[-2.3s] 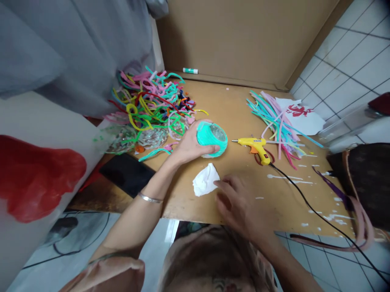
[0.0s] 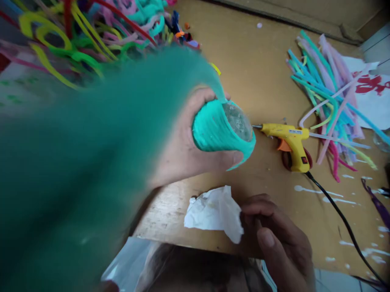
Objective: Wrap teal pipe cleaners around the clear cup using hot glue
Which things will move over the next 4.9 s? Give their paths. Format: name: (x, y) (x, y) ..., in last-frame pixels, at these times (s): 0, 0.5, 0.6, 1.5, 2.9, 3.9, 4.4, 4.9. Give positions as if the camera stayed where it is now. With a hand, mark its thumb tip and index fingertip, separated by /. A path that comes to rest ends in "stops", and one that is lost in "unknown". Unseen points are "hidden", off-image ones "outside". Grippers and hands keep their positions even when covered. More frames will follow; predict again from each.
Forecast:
clear cup wrapped in teal pipe cleaners: (224, 133) (232, 136) (231, 135) (231, 143) (232, 158) (233, 157) (235, 161) (232, 160)
white paper tissue: (214, 213) (205, 211) (203, 208) (173, 203) stops
left hand: (243, 157)/(228, 111) (244, 157)/(236, 107) (241, 156)/(234, 106) (236, 162)/(242, 115) (229, 176)/(248, 129) (230, 175)/(245, 130) (229, 179)/(255, 126) (226, 177)/(252, 133)
right hand: (258, 228)/(244, 217) (210, 228)/(206, 212) (209, 223)/(204, 210) (265, 180)/(289, 154) (253, 167)/(242, 159) (255, 168)/(240, 156) (258, 168)/(242, 161) (256, 168)/(244, 161)

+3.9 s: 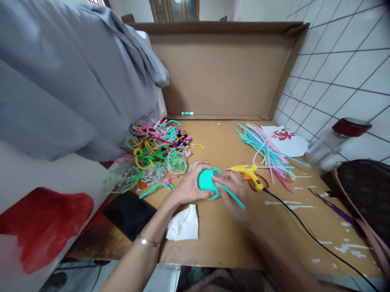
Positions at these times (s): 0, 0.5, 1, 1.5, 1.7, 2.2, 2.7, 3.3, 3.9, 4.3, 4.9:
yellow hot glue gun: (248, 172) (248, 172) (248, 172) (248, 172) (248, 172) (245, 170) (247, 169) (242, 162) (242, 166) stops
left hand: (213, 195)/(213, 170) (211, 195)/(215, 167) (210, 195)/(214, 170) (214, 194)/(214, 174) (215, 196)/(214, 174) (212, 190)/(208, 169) (209, 186)/(205, 166) (209, 187)/(206, 166) (212, 194)/(211, 170) stops
right hand: (218, 184)/(211, 180) (218, 182)/(211, 181) (218, 183)/(212, 181) (214, 181)/(210, 177) (214, 181)/(209, 177) (242, 169)/(250, 166) (246, 173)/(254, 170) (238, 167)/(246, 160) (239, 174)/(244, 167) stops

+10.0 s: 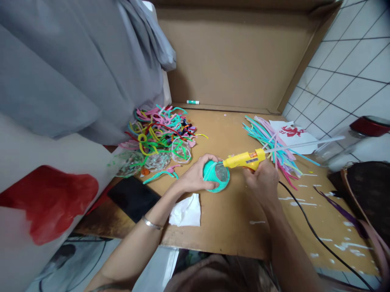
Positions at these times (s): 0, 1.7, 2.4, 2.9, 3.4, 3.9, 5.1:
right hand: (246, 167)/(250, 163) (249, 164)/(253, 165) (240, 162)/(249, 152) (228, 173)/(221, 171) (232, 172)/(227, 173) (227, 177)/(223, 177) (225, 178)/(221, 179)

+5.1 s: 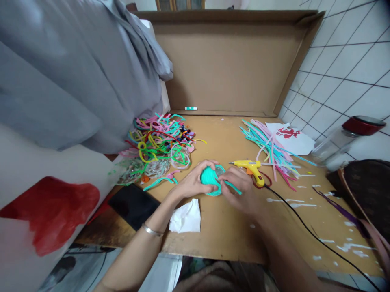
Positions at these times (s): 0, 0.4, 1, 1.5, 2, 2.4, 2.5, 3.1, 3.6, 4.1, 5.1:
right hand: (223, 182)/(219, 183) (222, 182)/(218, 183) (223, 181)/(219, 183) (223, 181)/(219, 183) (223, 181)/(219, 182) (223, 181)/(219, 183) (223, 181)/(219, 183) (223, 180)/(219, 183) (223, 181)/(219, 183) (223, 181)/(219, 182) (227, 173)/(224, 174)

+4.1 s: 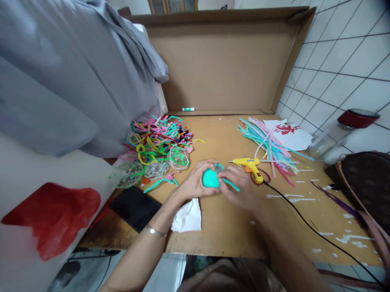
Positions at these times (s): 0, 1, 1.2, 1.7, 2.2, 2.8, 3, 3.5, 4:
yellow hot glue gun: (250, 165) (250, 165) (250, 165) (250, 165) (250, 165) (247, 163) (247, 164) (255, 155) (245, 159)
left hand: (220, 192)/(216, 173) (213, 188)/(208, 168) (214, 190)/(210, 169) (217, 192)/(214, 173) (217, 194)/(215, 175) (211, 179)/(206, 166) (210, 180)/(206, 166) (209, 181)/(206, 166) (210, 185)/(208, 168)
right hand: (221, 179)/(217, 181) (225, 171)/(222, 173) (222, 173)/(220, 174) (221, 177)/(216, 177) (221, 176)/(216, 178) (245, 162)/(255, 162) (241, 167)/(255, 166) (252, 161)/(260, 157) (244, 166)/(250, 167)

